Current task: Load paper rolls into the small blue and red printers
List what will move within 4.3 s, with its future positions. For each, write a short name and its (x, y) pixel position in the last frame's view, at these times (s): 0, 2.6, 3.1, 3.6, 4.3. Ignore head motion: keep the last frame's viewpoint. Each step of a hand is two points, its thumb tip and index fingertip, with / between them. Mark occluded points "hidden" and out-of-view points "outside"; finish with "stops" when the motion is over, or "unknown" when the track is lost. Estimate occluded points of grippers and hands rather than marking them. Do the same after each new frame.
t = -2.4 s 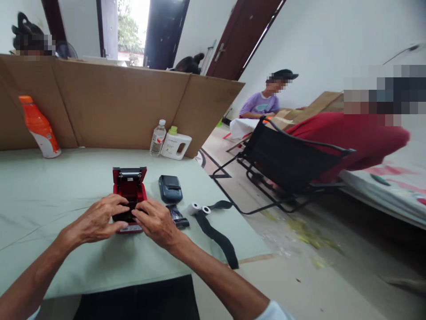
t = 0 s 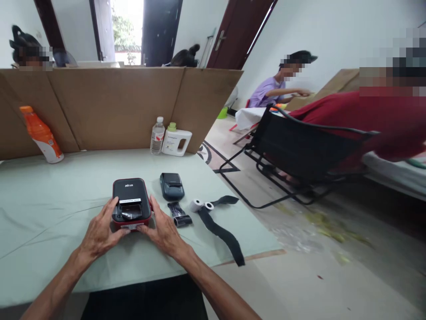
red and black label printer: (130, 203) (81, 208) (79, 208) (80, 200) (79, 200)
left hand: (126, 226)/(119, 197) (82, 232)/(57, 211) (82, 230)/(56, 209) (80, 219)/(58, 199) (155, 203)/(152, 180)

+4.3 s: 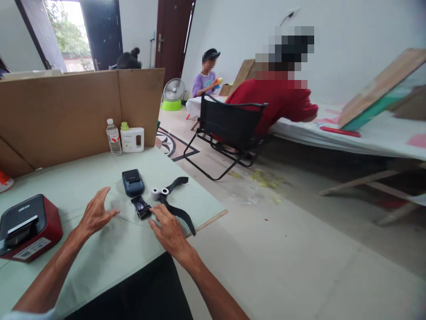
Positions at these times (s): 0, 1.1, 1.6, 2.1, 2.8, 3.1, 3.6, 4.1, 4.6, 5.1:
small blue printer: (133, 182) (128, 180) (103, 214) stops
left hand: (117, 209)/(111, 187) (128, 196)/(123, 166) (103, 235)/(95, 199) (101, 238)/(89, 204) (99, 238)/(92, 210) (99, 238)/(94, 211) (92, 226)/(94, 215) (89, 217)/(95, 215) (89, 217)/(95, 213) (89, 218)/(96, 217)
right hand: (152, 219)/(147, 212) (133, 201)/(136, 182) (105, 225)/(111, 197) (103, 215)/(105, 199) (108, 214)/(107, 200) (108, 214)/(108, 199) (105, 218)/(108, 198) (99, 228)/(107, 197) (101, 229)/(106, 197) (101, 232)/(107, 198)

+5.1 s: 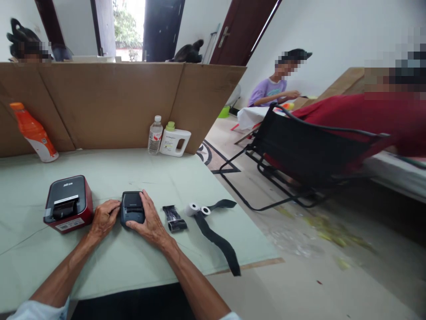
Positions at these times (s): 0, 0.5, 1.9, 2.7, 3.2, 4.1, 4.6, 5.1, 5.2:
left hand: (119, 207)/(125, 207) (122, 204)/(121, 205) (122, 206)/(120, 205) (124, 204)/(130, 193) (126, 206)/(130, 193) (125, 201)/(131, 192) stops
right hand: (128, 224)/(139, 192) (127, 224)/(139, 192) (128, 226)/(137, 193) (127, 225)/(139, 192) (130, 220)/(138, 192) (139, 214)/(134, 204) (137, 212)/(136, 210) stops

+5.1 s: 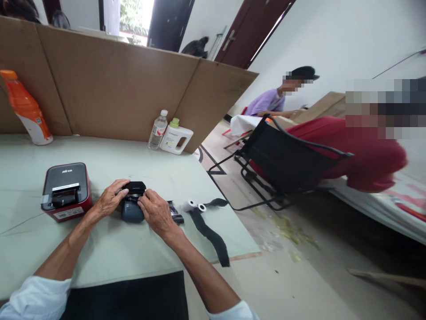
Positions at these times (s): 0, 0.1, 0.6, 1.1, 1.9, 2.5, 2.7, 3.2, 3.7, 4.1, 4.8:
black printed paper roll: (176, 215) (176, 215) (176, 215) (176, 215) (176, 215) (176, 215) (176, 215) (175, 215) (170, 207) (175, 208) (144, 202)
white paper roll with printed end: hidden hidden (134, 196) (174, 202) (180, 200) (186, 188) stops
right hand: (139, 201)/(138, 204) (139, 202)/(138, 203) (142, 196)/(137, 199) (179, 198)/(176, 201) (181, 195)/(181, 204) (189, 188)/(187, 188) (181, 198)/(174, 196) (172, 200)/(167, 202) (166, 209)/(171, 208) (172, 208)/(177, 210) (147, 203)/(141, 204)

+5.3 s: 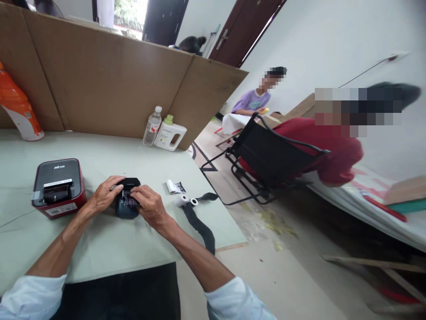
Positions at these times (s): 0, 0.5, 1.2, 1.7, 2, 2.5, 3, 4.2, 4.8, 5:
left hand: (122, 185)/(127, 179) (123, 183)/(128, 177) (123, 183)/(128, 177) (122, 187)/(128, 180) (121, 190)/(128, 184) (122, 191)/(127, 186) (123, 192)/(129, 186) (120, 215)/(129, 186) stops
right hand: (137, 196)/(128, 199) (134, 195)/(126, 199) (135, 202)/(125, 198) (132, 210)/(124, 198) (131, 219)/(126, 204) (141, 196)/(135, 183) stops

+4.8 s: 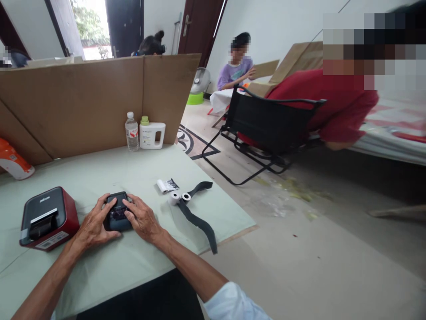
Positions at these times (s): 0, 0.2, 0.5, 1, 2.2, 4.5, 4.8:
red and black label printer: (49, 217) (49, 217) (49, 217) (49, 217) (49, 217) (50, 218) (73, 215)
small blue printer: (118, 212) (118, 212) (119, 211) (118, 210) (143, 175) (141, 184) (141, 184)
left hand: (117, 231)/(117, 198) (117, 230)/(117, 199) (119, 232)/(116, 196) (115, 229)/(118, 193) (144, 188)/(139, 164) (57, 240)/(43, 221) unknown
right hand: (126, 211)/(120, 200) (128, 209)/(121, 200) (131, 205)/(124, 194) (128, 208)/(122, 196) (156, 198)/(149, 190) unknown

